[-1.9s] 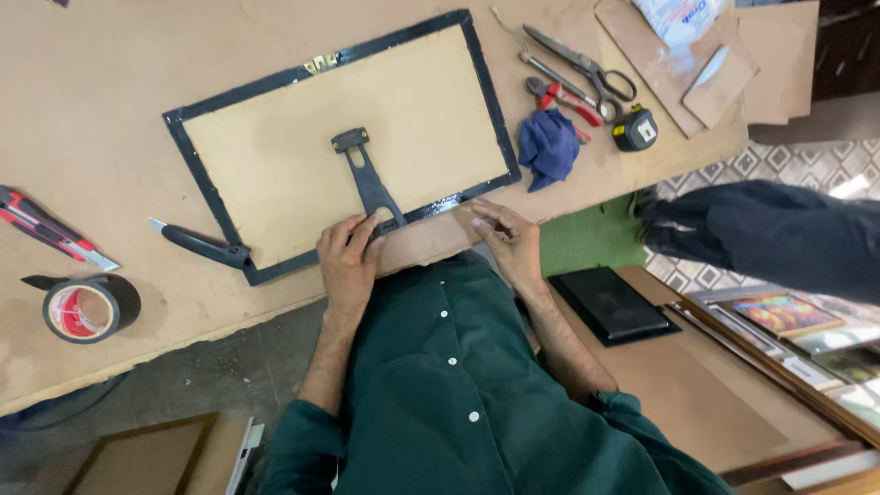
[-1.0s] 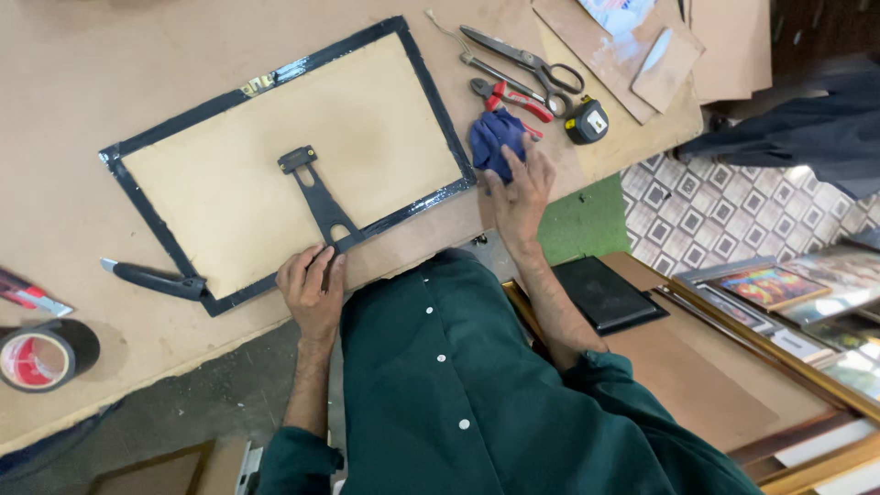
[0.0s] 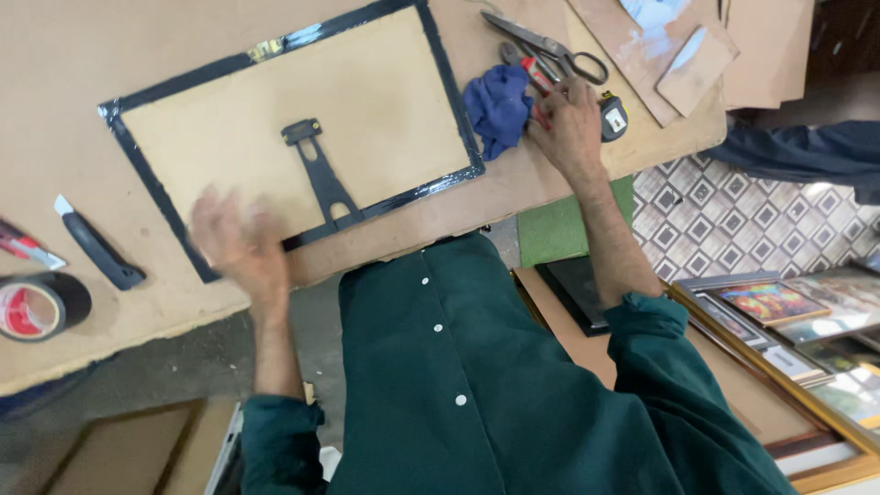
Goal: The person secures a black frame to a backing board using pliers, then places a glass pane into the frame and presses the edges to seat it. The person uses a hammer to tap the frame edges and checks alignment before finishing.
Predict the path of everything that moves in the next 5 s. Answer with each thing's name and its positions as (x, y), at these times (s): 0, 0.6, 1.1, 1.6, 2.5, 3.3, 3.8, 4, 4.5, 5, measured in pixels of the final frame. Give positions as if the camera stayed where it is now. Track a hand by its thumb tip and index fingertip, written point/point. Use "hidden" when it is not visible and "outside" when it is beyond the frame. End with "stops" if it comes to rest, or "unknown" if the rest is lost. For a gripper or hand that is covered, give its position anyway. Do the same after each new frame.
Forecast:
black picture frame with backing board and stand: (294, 135) (294, 144) (302, 150) (312, 155) (321, 149) (330, 183) (327, 180) (327, 188) (333, 183) (329, 190)
red and grey pliers: (533, 71) (626, 87) (500, 172) (482, 195) (492, 245) (409, 221) (414, 215) (414, 212) (426, 228) (388, 280)
left hand: (261, 206)/(241, 191) (432, 211)/(432, 182) (430, 212)/(428, 189) (420, 207)/(424, 188) (386, 238)/(370, 211) (360, 241)/(352, 224) (362, 242)/(354, 223) (362, 241)/(355, 222) (361, 234)/(351, 215) (273, 284)/(262, 262)
right hand: (537, 121)/(548, 106) (595, 120)/(592, 111) (500, 204)/(508, 181) (495, 224)/(506, 209) (489, 280)/(498, 254) (429, 252)/(435, 229) (444, 239)/(441, 222) (450, 233)/(443, 220) (416, 250)/(425, 247) (380, 313)/(389, 289)

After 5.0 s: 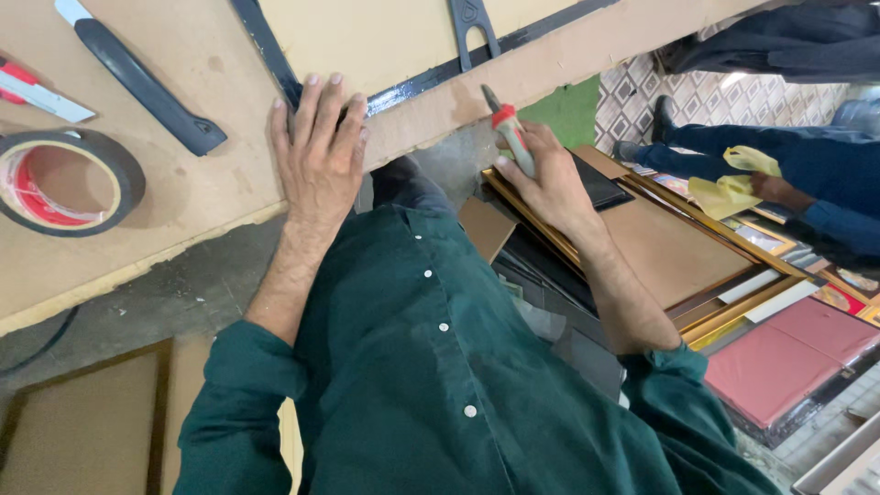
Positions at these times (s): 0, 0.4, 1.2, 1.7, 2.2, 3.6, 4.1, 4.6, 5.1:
black picture frame with backing board and stand: (392, 21) (397, 27) (393, 41) (389, 49) (385, 53) outside outside outside outside
red and grey pliers: (509, 127) (455, 90) (454, 87) (448, 87) (447, 89) (423, 154) (417, 171) (446, 107) (457, 105)
left hand: (363, 135)/(358, 99) (357, 128)/(353, 102) (357, 127)/(353, 102) (359, 129)/(356, 103) (359, 131)/(354, 104) (304, 138)/(299, 103) (326, 143)/(328, 104) (335, 145)/(336, 113) (341, 150)/(318, 87)
right hand: (503, 166)/(509, 138) (464, 136)/(478, 102) (473, 134)/(491, 99) (468, 137)/(494, 104) (467, 132)/(485, 100) (407, 188)/(411, 167) (401, 205)/(418, 177) (436, 147)/(460, 127) (451, 146)/(478, 127)

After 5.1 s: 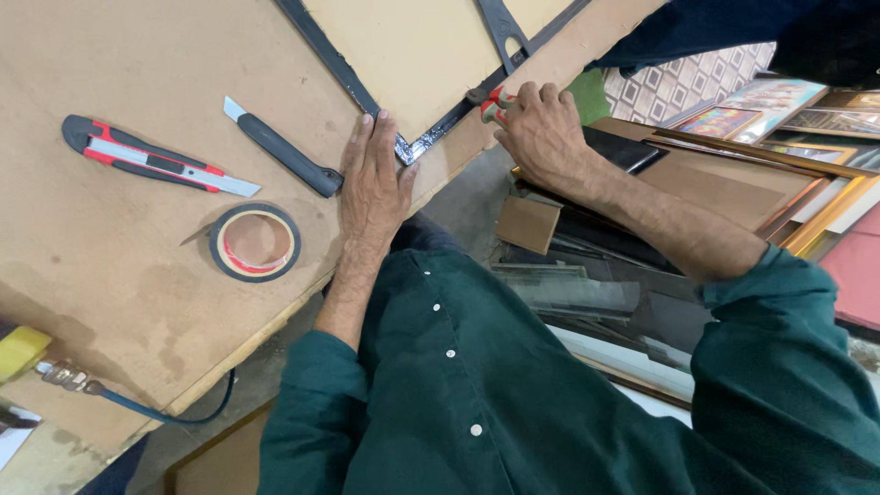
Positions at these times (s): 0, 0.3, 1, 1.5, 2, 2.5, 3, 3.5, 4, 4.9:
black picture frame with backing board and stand: (419, 34) (417, 37) (422, 64) (429, 82) outside outside outside outside outside outside
red and grey pliers: (496, 104) (495, 127) (455, 165) (452, 147) (531, 164) (643, 39) outside outside outside outside
left hand: (415, 169)/(391, 121) (418, 170)/(400, 123) (419, 169)/(404, 130) (417, 170)/(406, 129) (417, 167)/(402, 128) (503, 116)/(489, 82) (579, 28)/outside (570, 24)/outside stops
right hand: (500, 140)/(519, 117) (503, 122)/(490, 143) (470, 207)/(476, 177) (488, 174)/(488, 158) (527, 164)/(510, 165) (619, 72)/(614, 58) unknown

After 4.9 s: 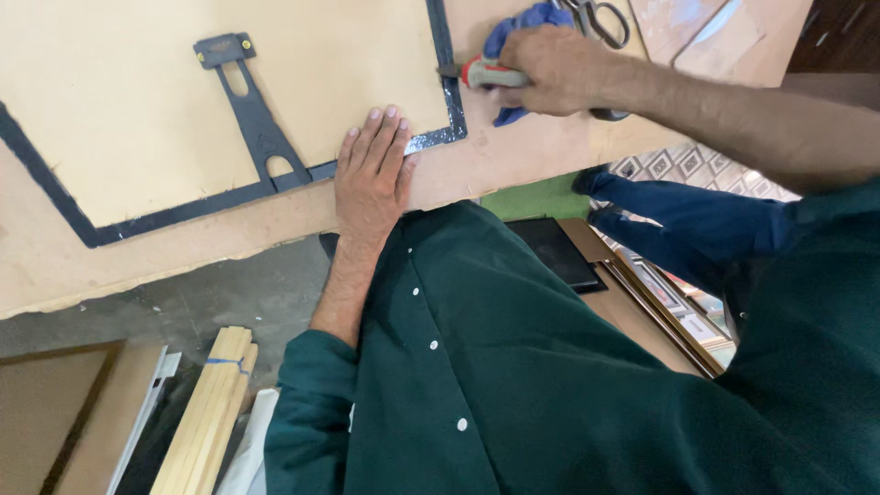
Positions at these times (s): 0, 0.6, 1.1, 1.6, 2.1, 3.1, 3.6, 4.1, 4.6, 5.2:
black picture frame with backing board and stand: (227, 76) (215, 51) (217, 47) (191, 49) (110, 34) (209, 73) (199, 102) (209, 96) (242, 90) (237, 96)
red and grey pliers: (481, 73) (528, 18) (519, 10) (519, 10) (519, 10) (521, 18) (554, 5) (562, 1) (503, 85) (496, 58)
blue cloth: (529, 41) (591, 25) (575, 32) stops
left hand: (415, 158)/(405, 124) (410, 174)/(388, 136) (291, 167)/(290, 157) (211, 184)/(234, 159) outside (420, 157)/(412, 99) (398, 180)/(388, 153) (400, 179)/(385, 157) (431, 173)/(415, 146) (441, 168)/(409, 130)
right hand: (496, 95)/(506, 79) (490, 84)/(520, 32) outside outside (310, 136)/(309, 141) (511, 67)/(536, 56) (587, 63)/(553, 53) (555, 76)/(531, 94) (489, 130)/(485, 89) (518, 81)/(518, 54)

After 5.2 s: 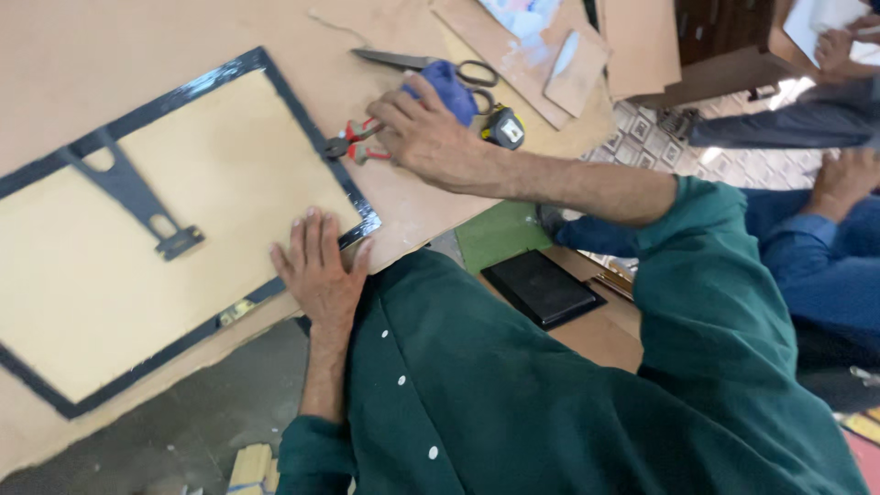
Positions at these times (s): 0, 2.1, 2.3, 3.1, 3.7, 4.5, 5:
black picture frame with backing board and stand: (165, 231) (153, 235) (158, 237) (162, 244) (161, 239) (176, 255) (180, 260)
red and grey pliers: (360, 142) hidden (310, 82) (342, 76) (489, 233) (362, 205) (395, 189)
left hand: (368, 240)/(328, 216) (365, 240)/(326, 210) (366, 238)/(324, 209) (367, 237)/(325, 206) (356, 258)/(351, 232) (326, 263)/(318, 237) (327, 263)/(320, 237)

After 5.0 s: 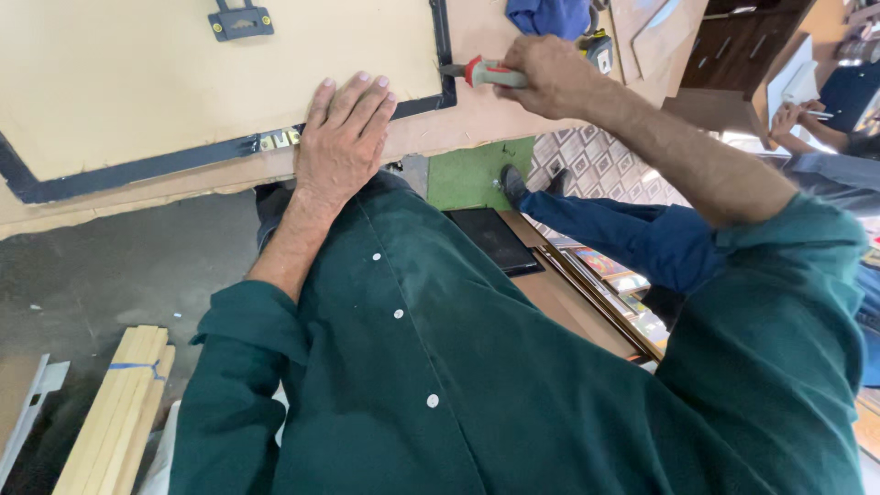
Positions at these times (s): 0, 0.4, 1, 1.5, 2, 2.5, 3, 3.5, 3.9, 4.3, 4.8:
black picture frame with backing board and stand: (220, 48) (217, 27) (203, 49) (203, 36) (202, 18) (201, 40) (204, 35) (205, 34) (199, 46) (196, 41) (201, 66)
red and grey pliers: (484, 73) (519, 175) (457, 114) (464, 113) (413, 168) (374, 143) (399, 146) (289, 192) (289, 166) (278, 173) (276, 168)
left hand: (388, 126)/(396, 93) (385, 130)/(388, 95) (319, 139)/(308, 102) (315, 140)/(307, 103) (237, 162)/(224, 127) (215, 172)/(210, 138) (217, 170)/(212, 133) (123, 196)/(89, 160) stops
right hand: (501, 94)/(516, 88) (516, 188)/(513, 182) (472, 150)/(480, 135) (472, 136)/(459, 140) (411, 201)/(418, 172) (381, 189)/(382, 155) (397, 167)/(388, 169) (291, 242)/(303, 207) (304, 212)/(308, 182) (289, 218)/(298, 189) (286, 217)/(296, 185)

